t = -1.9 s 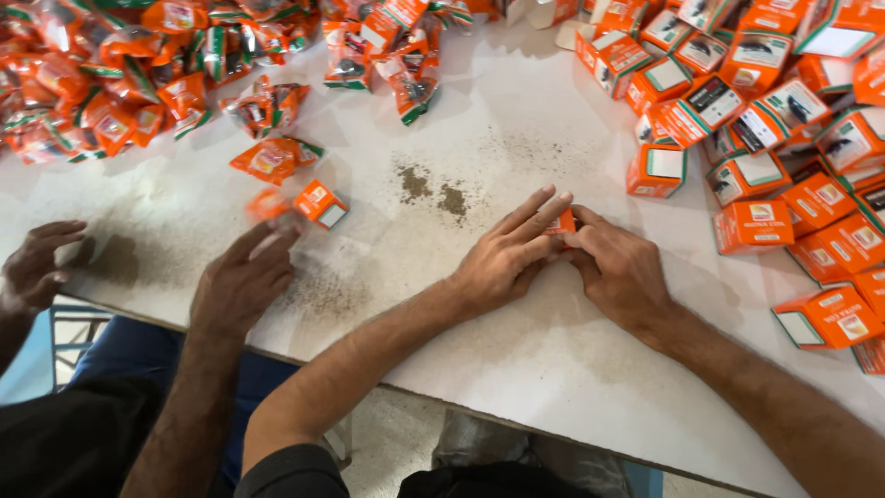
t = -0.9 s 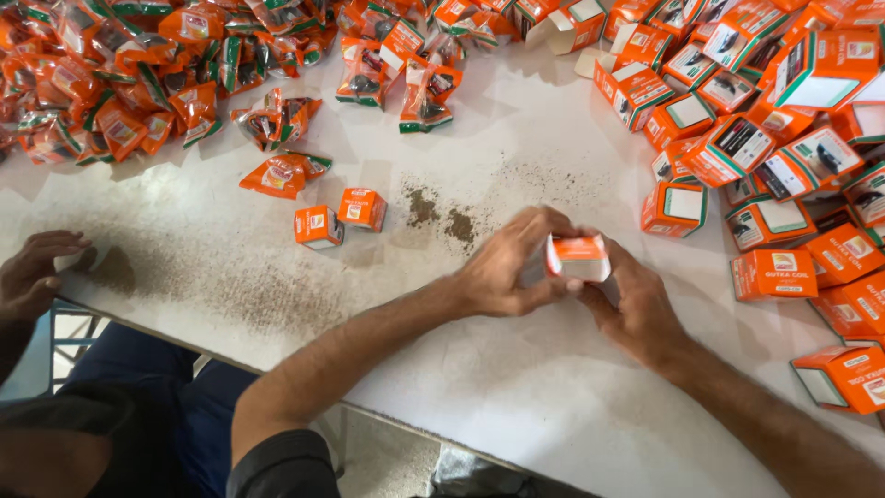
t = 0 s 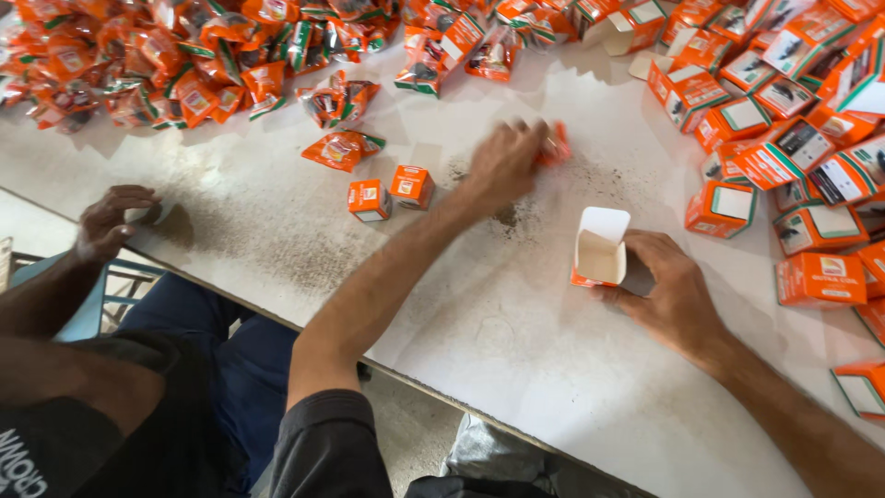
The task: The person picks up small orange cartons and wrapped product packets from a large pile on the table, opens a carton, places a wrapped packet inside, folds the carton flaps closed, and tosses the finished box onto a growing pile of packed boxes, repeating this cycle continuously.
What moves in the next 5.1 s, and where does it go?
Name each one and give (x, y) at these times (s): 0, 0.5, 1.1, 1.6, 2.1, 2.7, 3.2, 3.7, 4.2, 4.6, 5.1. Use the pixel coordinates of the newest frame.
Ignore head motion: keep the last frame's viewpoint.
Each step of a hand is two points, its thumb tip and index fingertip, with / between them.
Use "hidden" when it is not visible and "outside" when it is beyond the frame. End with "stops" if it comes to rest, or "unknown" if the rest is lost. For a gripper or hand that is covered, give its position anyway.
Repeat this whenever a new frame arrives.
small orange carton: (599, 255) (626, 267) (603, 252) (599, 255) (604, 268) (599, 256) (605, 265) (611, 267) (608, 272) stops
orange wrapped packet: (553, 144) (607, 259) (604, 248) (604, 249) hidden hidden hidden hidden hidden hidden hidden
left hand: (540, 156)/(539, 136) (605, 266)/(627, 239) (613, 253)/(609, 236) (580, 247)/(599, 244) (588, 271)/(604, 250) (594, 259)/(599, 233) (597, 300)/(611, 264) (588, 283)/(602, 264) (593, 287)/(601, 271) (595, 285)/(601, 271) (583, 297)/(614, 281)
right hand: (595, 295)/(613, 243) (612, 286)/(624, 239) (593, 289)/(617, 242) (593, 291)/(608, 255) (599, 290)/(623, 264) (589, 289)/(637, 249) (611, 288)/(621, 267) (599, 286)/(630, 262) (599, 293)/(628, 260) (596, 294)/(625, 253) (603, 293)/(623, 249)

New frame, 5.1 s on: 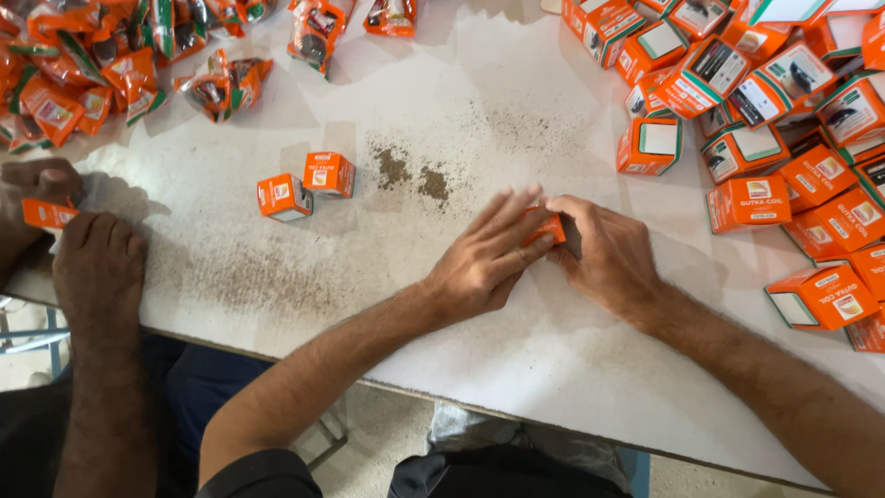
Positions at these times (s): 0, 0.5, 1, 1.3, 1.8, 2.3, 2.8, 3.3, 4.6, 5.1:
small orange carton: (548, 230) (537, 223) (575, 180) (648, 128) (686, 110) (669, 100) stops
small orange carton: (283, 196) (283, 196) (272, 193) (412, 140) (618, 127) stops
small orange carton: (328, 174) (328, 174) (328, 174) (469, 143) (597, 88) stops
orange carton with white panel: (649, 145) (649, 145) (649, 145) (708, 126) (744, 111) (726, 121) stops
small orange carton: outside outside outside outside outside (576, 188) (536, 206) (562, 228) (543, 206) (546, 208)
orange wrapped packet: (391, 15) (391, 15) (391, 15) (391, 15) (391, 15) (391, 15) outside (555, 214) (539, 206) (544, 210)
left hand: (527, 256)/(554, 236) (518, 249)/(524, 232) (374, 194)/(318, 147) (497, 173)/(473, 114) (640, 22)/outside (562, 152)/(562, 137) (441, 10)/outside (529, 226)/(540, 224) (533, 214)/(545, 194) (548, 202)/(556, 186)
right hand: (547, 248)/(558, 202) (545, 249)/(556, 229) (593, 197)/(567, 164) (627, 154)/(631, 116) (655, 143)/(659, 103) (566, 230)/(573, 157) (541, 244)/(554, 188) (548, 232)/(559, 196) (561, 235)/(556, 190) (553, 235)/(562, 211)

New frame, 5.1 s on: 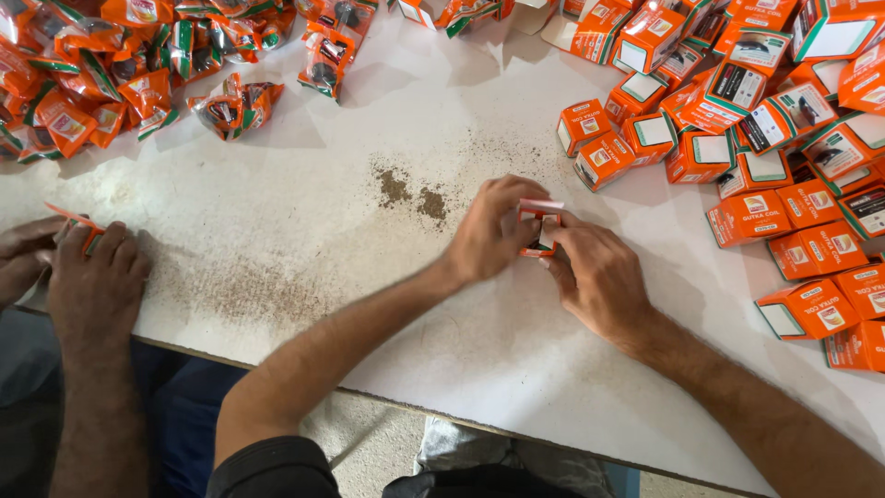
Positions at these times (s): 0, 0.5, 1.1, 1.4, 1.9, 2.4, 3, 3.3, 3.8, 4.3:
orange wrapped packet: (470, 14) (470, 14) (470, 14) (470, 14) (470, 14) (470, 14) (470, 14) (411, 62) (386, 91) (415, 139)
small orange carton: hidden hidden hidden hidden hidden hidden hidden (542, 87) (519, 136) (519, 136)
small orange carton: hidden hidden hidden hidden hidden hidden hidden outside (460, 91) (460, 91)
small orange carton: hidden hidden hidden hidden hidden hidden hidden (492, 1) (490, 38) (490, 38)
left hand: (540, 226)/(548, 211) (540, 253)/(538, 242) (538, 250)/(538, 240) (533, 260)/(535, 248) (527, 260)/(534, 247) (512, 283)/(537, 253) (556, 27)/outside (499, 91)/(498, 38) (516, 281)/(546, 212) (422, 163)/(416, 132)
right hand: (544, 258)/(553, 234) (542, 260)/(564, 228) (549, 261)/(559, 234) (546, 259)/(549, 242) (553, 261)/(552, 251) (541, 266)/(548, 242) (549, 260)/(554, 205) (544, 260)/(543, 210) (529, 281)/(548, 205) (529, 277)/(534, 223)

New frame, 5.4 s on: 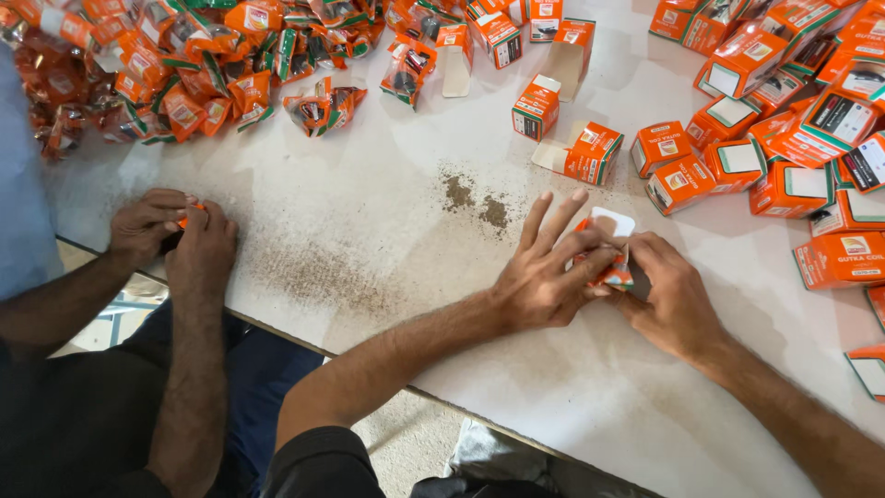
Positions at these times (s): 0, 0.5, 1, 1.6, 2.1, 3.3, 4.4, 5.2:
small orange carton: (610, 255) (597, 252) (594, 254) (600, 259) (600, 259) (651, 85) stops
small orange carton: (592, 154) (592, 154) (592, 154) (592, 154) (592, 154) (596, 256) (589, 254) (593, 264)
orange wrapped packet: (408, 72) (408, 72) (408, 72) (408, 72) (408, 72) (445, 135) (589, 256) hidden
left hand: (604, 284)/(609, 251) (599, 254)/(582, 229) (582, 236)/(594, 242) (592, 279)/(605, 257) (576, 297)/(601, 276) (437, 146)/(438, 123) (584, 250)/(582, 237) (590, 299)/(603, 257)
right hand: (599, 292)/(616, 254) (598, 286)/(632, 228) (610, 288)/(607, 252) (598, 282)/(631, 247) (611, 288)/(621, 279) (599, 286)/(605, 240) (585, 293)/(608, 243) (596, 285)/(625, 245)

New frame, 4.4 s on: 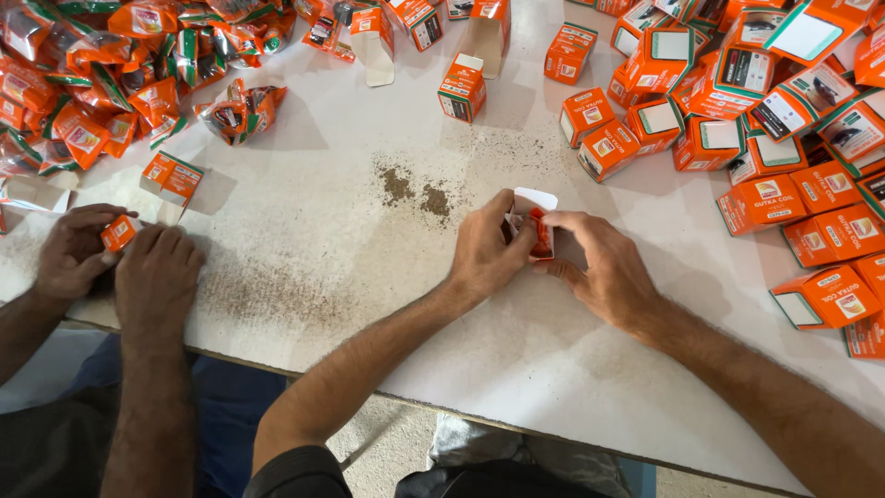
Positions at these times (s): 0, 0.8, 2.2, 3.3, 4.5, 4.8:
small orange carton: (462, 89) (462, 89) (558, 201) (546, 219) (531, 232) (537, 236)
orange wrapped packet: (241, 111) (241, 111) (241, 111) (536, 234) (530, 236) hidden
left hand: (529, 226)/(526, 212) (539, 273)/(546, 231) (519, 214)/(519, 196) (523, 260)/(554, 241) (514, 223)/(531, 221) (526, 246)/(537, 220)
right hand: (534, 268)/(549, 216) (545, 258)/(566, 215) (550, 226)/(562, 177) (546, 264)/(548, 221) (542, 263)/(542, 225) (539, 260)/(553, 229)

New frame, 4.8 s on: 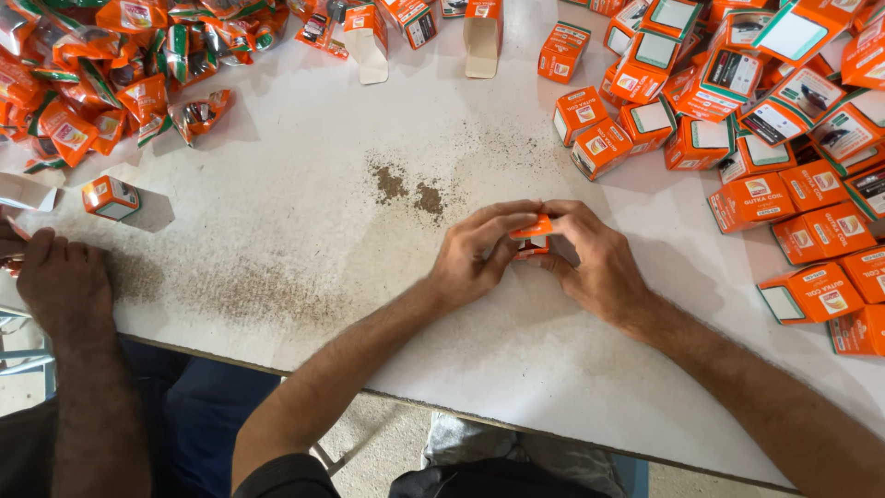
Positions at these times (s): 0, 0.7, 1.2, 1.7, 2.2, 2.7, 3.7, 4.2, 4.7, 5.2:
small orange carton: (483, 35) (483, 35) (483, 35) (536, 208) (526, 220) (528, 212) (517, 220) (521, 225) (522, 231) hidden
orange wrapped packet: (321, 30) (321, 30) (321, 30) (321, 30) (357, 72) (523, 226) (512, 222) hidden hidden hidden
small orange carton: (365, 39) (365, 39) (365, 39) (365, 39) (412, 51) (407, 46) stops
left hand: (520, 244)/(531, 218) (528, 272)/(533, 244) (510, 34)/outside (412, 80)/(423, 35) (366, 81)/(349, 53) (525, 257)/(524, 229) (495, 227)/(520, 210) (524, 252)/(530, 214) (519, 259)/(525, 239) (418, 64)/(373, 36)
right hand: (533, 258)/(547, 227) (533, 261)/(540, 247) (528, 264)/(522, 228) (525, 241)/(544, 192) (527, 250)/(535, 201) (527, 258)/(530, 213) (532, 251)/(523, 213) (530, 249)/(545, 215) (526, 252)/(535, 223) (545, 219)/(594, 157)

